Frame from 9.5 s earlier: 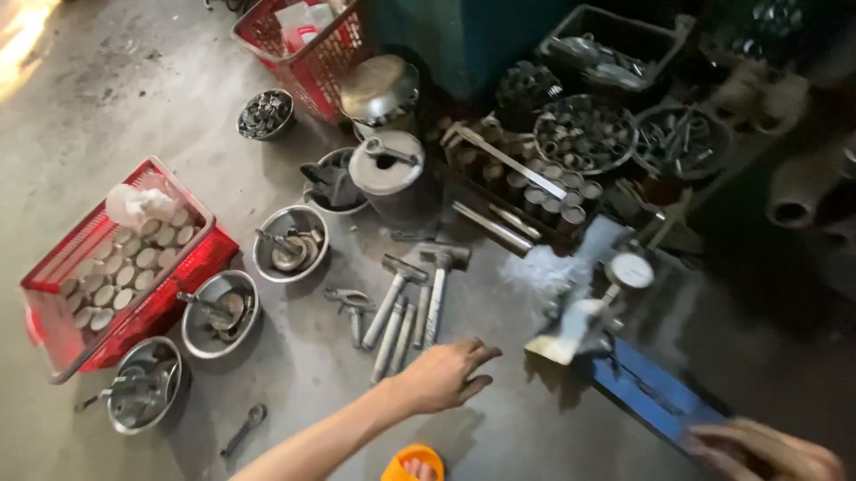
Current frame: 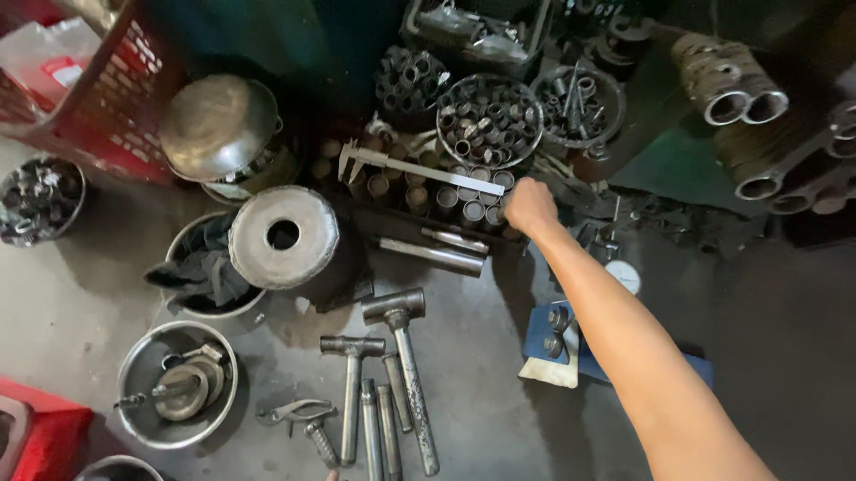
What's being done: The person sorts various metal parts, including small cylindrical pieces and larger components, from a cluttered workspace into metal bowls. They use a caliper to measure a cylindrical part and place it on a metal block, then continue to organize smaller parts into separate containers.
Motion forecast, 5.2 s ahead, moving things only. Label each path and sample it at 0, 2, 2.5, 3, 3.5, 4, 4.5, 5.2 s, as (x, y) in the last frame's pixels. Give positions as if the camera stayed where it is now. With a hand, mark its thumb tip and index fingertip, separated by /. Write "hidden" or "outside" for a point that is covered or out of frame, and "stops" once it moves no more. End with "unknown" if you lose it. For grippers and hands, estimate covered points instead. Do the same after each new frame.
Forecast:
steel connecting rod: hidden hidden hidden hidden (257, 225) (273, 224) (270, 234) (277, 227)
shiny cylindrical pin: hidden hidden hidden (528, 167) (420, 203) (313, 238) stops
right hand: (517, 203)/(519, 207) (510, 245)/(515, 250) (516, 240)/(520, 248) (499, 150)/(500, 171) (296, 240)/(293, 219) (503, 202)/(505, 194) (532, 210)/(535, 207) (524, 221)/(544, 207)

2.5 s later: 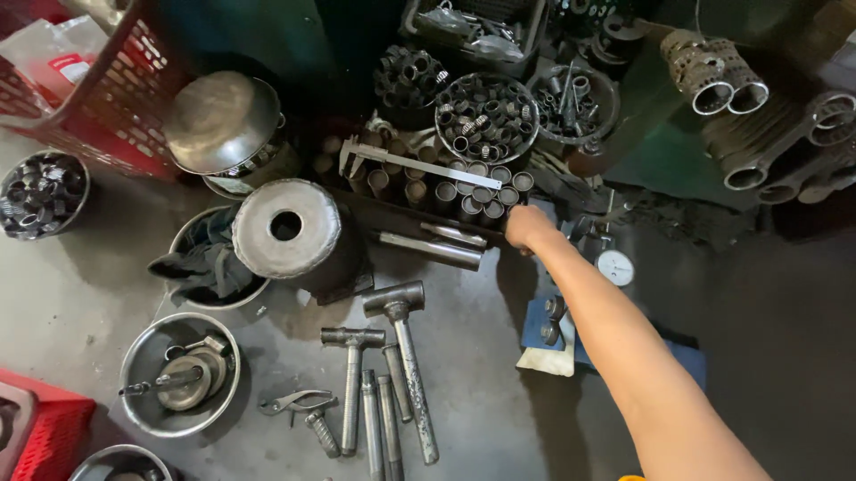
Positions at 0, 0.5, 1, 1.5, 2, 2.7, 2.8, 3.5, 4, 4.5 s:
steel connecting rod: hidden hidden (261, 215) (278, 214) (274, 225) (282, 218) (281, 218) (278, 222) (276, 223) (274, 233)
shiny cylindrical pin: hidden (525, 161) (418, 195) (313, 229) stops
right hand: (514, 236)/(519, 243) (497, 144)/(498, 166) (300, 230)/(297, 210) (501, 196)/(504, 189) (530, 204)/(532, 202) (522, 216)/(542, 202) (521, 217)/(545, 202) (499, 214)/(507, 204) (491, 212)/(501, 202) (436, 209)/(438, 203)

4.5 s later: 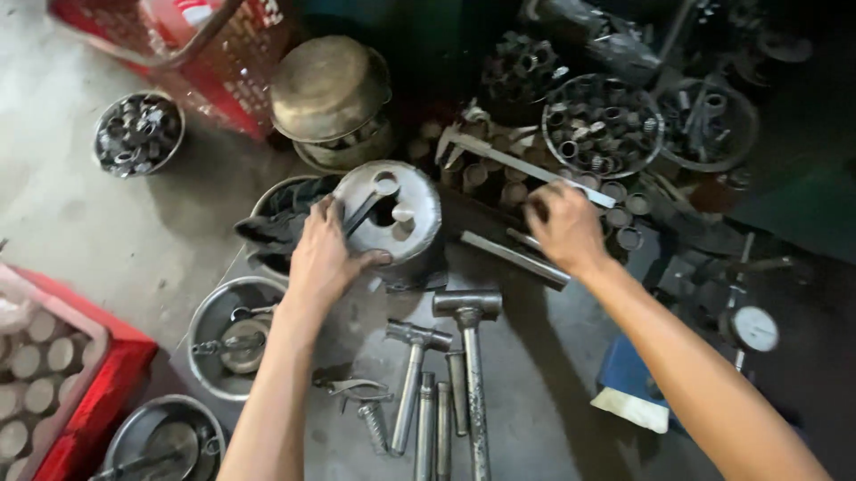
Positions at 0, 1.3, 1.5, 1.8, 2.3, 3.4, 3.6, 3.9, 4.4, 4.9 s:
shallow empty steel bowl: (329, 88) (329, 88) (329, 88) (329, 88) (329, 88) (329, 88) (329, 88) (329, 88) (334, 85) (303, 10)
metal pliers: (354, 389) (354, 389) (354, 389) (354, 389) (400, 344) hidden hidden hidden hidden hidden
ribbed metal bolt: (374, 426) (374, 426) (371, 426) (367, 425) (401, 421) (476, 356) stops
large steel hammer: (472, 367) (508, 341) stops
small steel hammer: (412, 374) (455, 337) stops
dark steel punch rod: (443, 432) (467, 446) (461, 456) stops
left hand: (390, 265)/(339, 205) (456, 368)/(449, 345) (395, 406)/(378, 385) (377, 431)/(359, 432) (411, 441)/(402, 430) outside/(324, 480) (329, 429)/(319, 413) (272, 174)/(277, 178) (285, 129)/(294, 137) (237, 84)/(241, 76)
right hand: (529, 212)/(531, 206) (505, 328)/(518, 338) (506, 329)/(522, 337) (401, 372)/(399, 367) (423, 365)/(430, 365) (458, 286)/(445, 220) (423, 263)/(432, 155) (404, 251)/(423, 163) (418, 258)/(427, 163) (416, 258)/(427, 166)

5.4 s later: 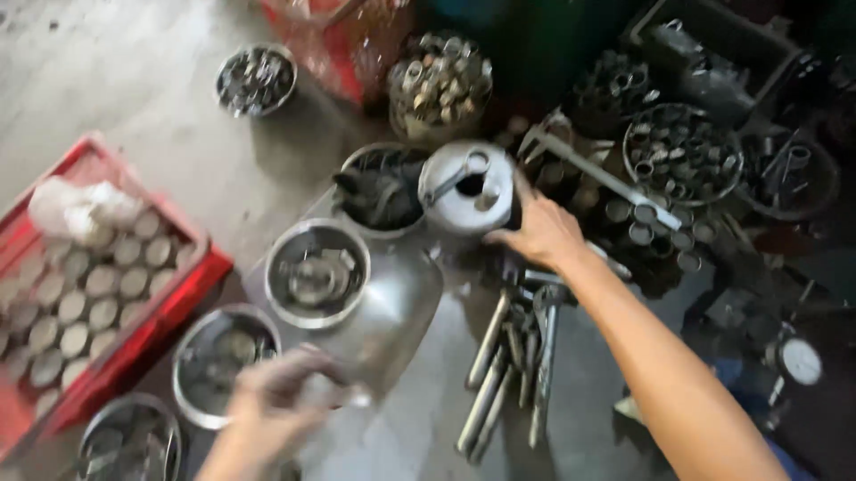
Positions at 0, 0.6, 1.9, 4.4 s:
shallow empty steel bowl: (374, 321) (399, 329) (434, 347) (434, 347)
left hand: (336, 398)/(342, 377) (403, 402)/(403, 380) (377, 375)/(380, 376) (366, 426)/(366, 417)
right hand: (497, 241)/(518, 166) (676, 238)/(672, 223) (408, 359)/(396, 332) (635, 239)/(648, 231)

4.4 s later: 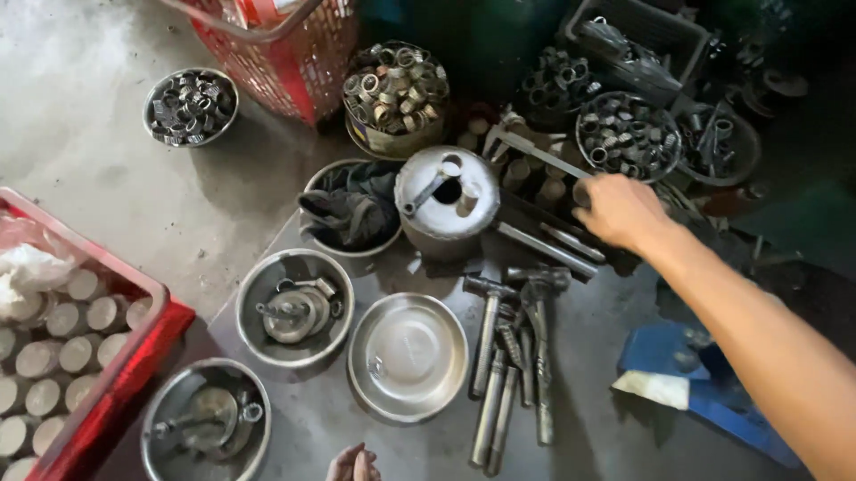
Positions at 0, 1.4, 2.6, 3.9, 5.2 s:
bowl of silver and copper bearing cages: (396, 91) (378, 96) (305, 185) (326, 164) (326, 164)
left hand: (361, 453)/(360, 443) (377, 269)/(388, 279) (361, 265)/(366, 259) (490, 234)/(414, 230) (490, 230)/(416, 225)
right hand: (584, 214)/(594, 205) (431, 105)/(427, 118) (369, 167)/(369, 177) (424, 148)/(409, 146) (405, 97)/(419, 56)

